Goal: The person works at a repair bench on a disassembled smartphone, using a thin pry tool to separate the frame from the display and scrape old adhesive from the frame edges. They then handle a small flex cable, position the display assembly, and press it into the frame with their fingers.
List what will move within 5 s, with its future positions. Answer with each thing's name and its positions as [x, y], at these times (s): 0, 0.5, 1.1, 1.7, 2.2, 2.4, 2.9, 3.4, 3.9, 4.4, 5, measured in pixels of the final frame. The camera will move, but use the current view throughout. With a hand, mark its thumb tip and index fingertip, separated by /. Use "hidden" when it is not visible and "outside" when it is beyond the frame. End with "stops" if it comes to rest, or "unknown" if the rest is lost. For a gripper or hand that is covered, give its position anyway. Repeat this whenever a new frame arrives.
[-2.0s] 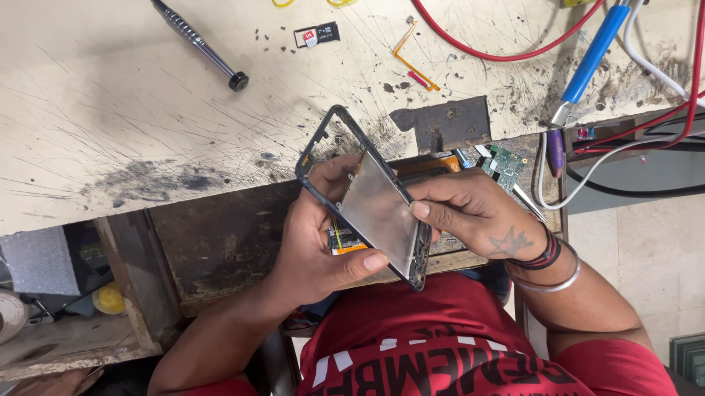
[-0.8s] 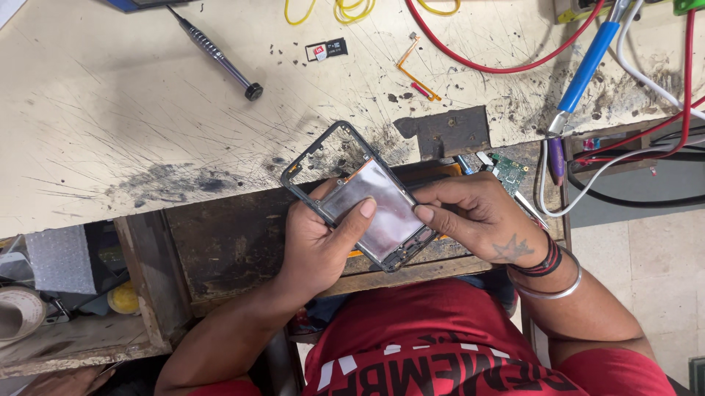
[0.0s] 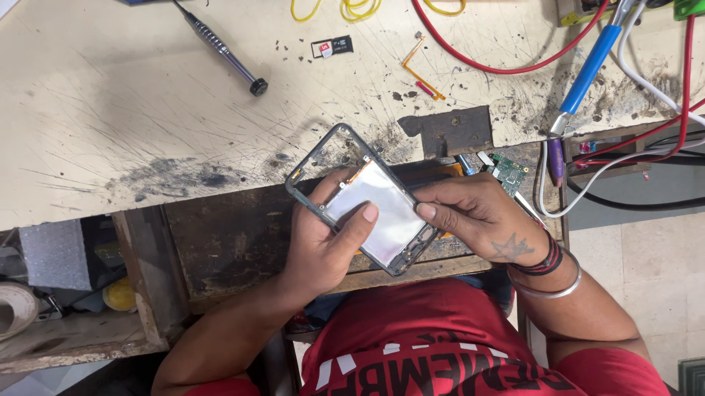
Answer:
dark phone frame with metal plate: [365, 200] [403, 243] [400, 253] [475, 238] [483, 233] [483, 229] [492, 216] [508, 197] [509, 173] [517, 147] [551, 128]
long metal tweezers: [530, 209] hidden hidden [683, 230] [682, 215] [645, 213] [638, 172] [516, 191] [525, 160] [578, 108] [637, 81]
thin orange flex cable: [357, 174] [370, 202] [384, 234] [459, 220] [468, 215] [468, 211] [481, 200] hidden hidden hidden hidden
left hand: [373, 207]/[374, 178] [396, 236]/[403, 195] [392, 248]/[382, 204] [467, 232]/[452, 186] [478, 228]/[460, 178] [478, 224]/[457, 177] [490, 217]/[475, 163] [504, 198]/[488, 132] [504, 176]/[486, 112] [514, 145]/[507, 93] [543, 127]/[547, 96]
right hand: [425, 211]/[412, 199] [511, 228]/[503, 206] [593, 213]/[594, 187] outside [628, 256]/[648, 237] [574, 234]/[594, 225] [571, 180]/[563, 183] [534, 181]/[500, 167] [524, 152]/[512, 140] [550, 119]/[548, 110] [589, 95]/[592, 89]

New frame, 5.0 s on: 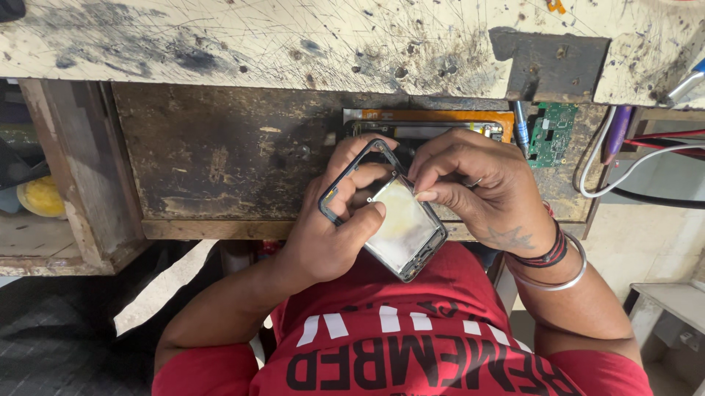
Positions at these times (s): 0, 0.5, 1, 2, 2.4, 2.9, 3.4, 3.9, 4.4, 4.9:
dark phone frame with metal plate: [383, 210] [408, 194] [423, 174] [441, 148] [443, 145] [446, 141] [444, 139] [440, 139] [439, 136] [439, 133]
long metal tweezers: [474, 184] hidden hidden [562, 109] [569, 107] [581, 103] [588, 103] [593, 103] [602, 103] [617, 93]
thin orange flex cable: hidden hidden hidden [501, 132] [506, 124] [513, 121] [516, 123] [515, 126] hidden hidden
left hand: [376, 207]/[391, 172] [401, 188]/[413, 133] [416, 169]/[423, 103] [429, 146]/[433, 75] [431, 144]/[439, 72] [433, 140]/[444, 69] [433, 136]/[443, 67] [425, 139]/[436, 70] [423, 135]/[454, 98] [420, 137]/[452, 94]
right hand: [416, 194]/[422, 187] [446, 175]/[452, 170] [465, 156]/[473, 151] [505, 137]/[515, 130] [516, 133]/[522, 128] [530, 134]/[533, 134] [534, 135]/[537, 131] [539, 139]/[539, 135] [545, 143]/[545, 139] [551, 131]/[553, 130]

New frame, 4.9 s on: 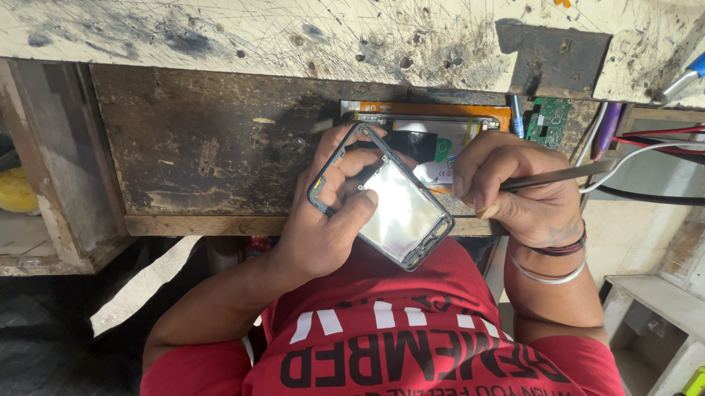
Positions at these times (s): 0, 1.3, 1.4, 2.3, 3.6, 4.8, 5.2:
dark phone frame with metal plate: [380, 198] [380, 192] [379, 195] [370, 190] [366, 189] [353, 198] [343, 201]
long metal tweezers: [536, 179] [465, 239] [462, 248] [445, 223] [434, 225] [442, 236] [426, 235]
left hand: [363, 199]/[391, 162] [375, 195]/[380, 124] [377, 194]/[376, 129] [383, 195]/[359, 144] [380, 194]/[356, 143] [360, 204]/[338, 152] [349, 207]/[331, 156]
right hand: [478, 211]/[483, 204] [426, 229]/[434, 217] [431, 240]/[438, 229] [419, 199]/[423, 190] [412, 202]/[410, 192] [420, 211]/[427, 204] [405, 214]/[406, 204]

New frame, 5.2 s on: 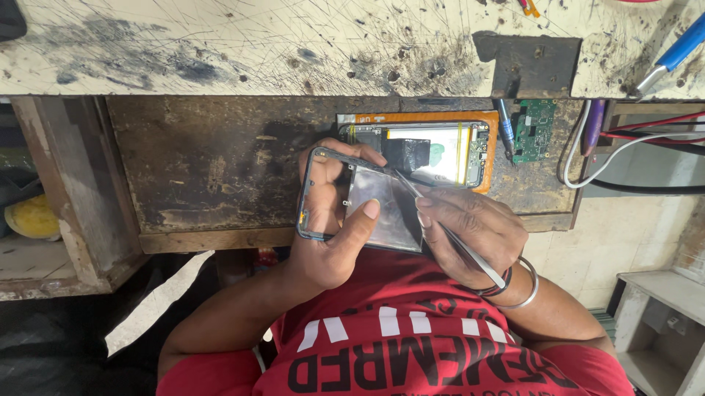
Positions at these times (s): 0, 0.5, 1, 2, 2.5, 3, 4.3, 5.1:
dark phone frame with metal plate: [368, 200] [366, 199] [368, 199] [364, 206] [360, 215] [370, 213] [384, 202] [394, 189]
long metal tweezers: [449, 230] [439, 235] [443, 234] [492, 202] [484, 188] [490, 174] [503, 145] [511, 192]
thin orange flex cable: hidden hidden hidden [389, 206] [380, 220] hidden [409, 192] [413, 191]
left hand: [374, 205]/[354, 158] [373, 205]/[352, 152] [374, 204]/[357, 153] [364, 210]/[348, 152] [370, 225]/[344, 161] [364, 223]/[362, 156] [378, 200]/[375, 133] [383, 190]/[383, 119]
right hand: [427, 211]/[428, 201] [417, 210]/[415, 203] [422, 213]/[418, 205] [458, 205]/[457, 182] [467, 193]/[458, 177] [453, 180]/[451, 172] [474, 153]/[462, 154] [467, 187]/[467, 176]

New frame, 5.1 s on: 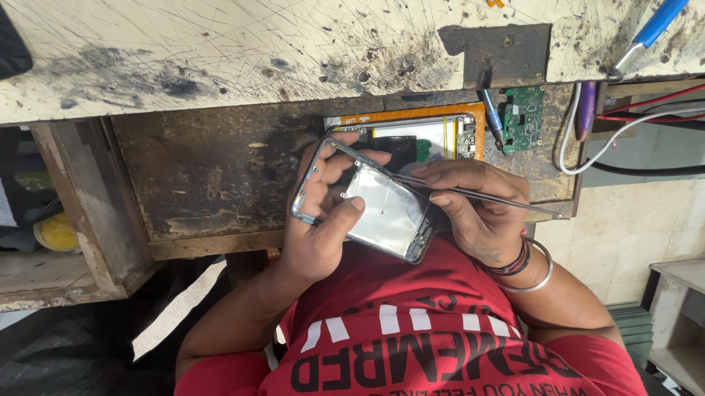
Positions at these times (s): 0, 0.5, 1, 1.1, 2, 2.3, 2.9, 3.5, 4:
thin orange flex cable: [384, 201] [378, 180] hidden hidden hidden hidden hidden hidden hidden
left hand: [356, 202]/[349, 135] [358, 199]/[350, 133] [364, 197]/[356, 136] [365, 194]/[356, 136] [368, 195]/[355, 138] [380, 191]/[364, 139] [369, 180]/[356, 128] stops

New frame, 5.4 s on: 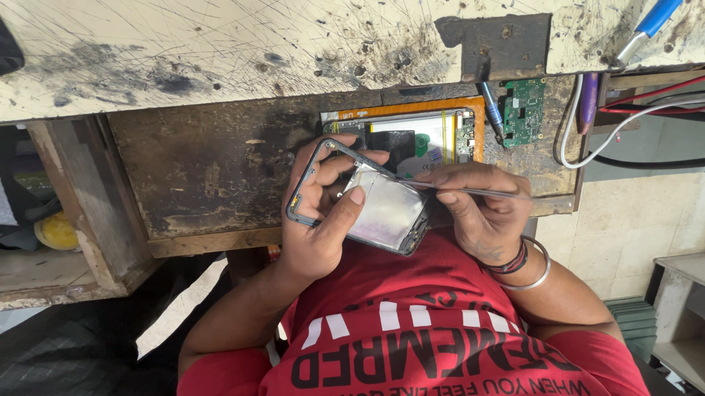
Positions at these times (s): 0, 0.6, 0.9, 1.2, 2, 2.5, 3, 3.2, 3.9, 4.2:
dark phone frame with metal plate: [359, 197] [360, 193] [360, 192] [355, 196] [356, 196] [357, 192] [357, 191] [357, 189] [361, 181] [360, 180]
long metal tweezers: [480, 192] [480, 205] [479, 207] [478, 185] [482, 173] [484, 179] [485, 187] [482, 172] [490, 169] [493, 169]
thin orange flex cable: hidden [372, 176] [372, 176] [367, 179] [384, 206] [382, 198] [379, 190] [378, 194] [391, 194] [397, 197]
left hand: [360, 189]/[347, 137] [362, 184]/[348, 134] [361, 184]/[347, 133] [355, 188]/[340, 136] [354, 187]/[339, 136] [357, 182]/[341, 132] [357, 182]/[341, 132] [356, 180]/[341, 129] [361, 171]/[347, 121] [360, 170]/[345, 118]
right hand: [442, 193]/[443, 186] [437, 197]/[443, 187] [435, 195]/[443, 186] [443, 184]/[444, 178] [447, 177]/[448, 170] [447, 180]/[451, 173] [443, 187]/[448, 176] [444, 178]/[448, 169] [449, 173]/[455, 170] [452, 175]/[458, 171]

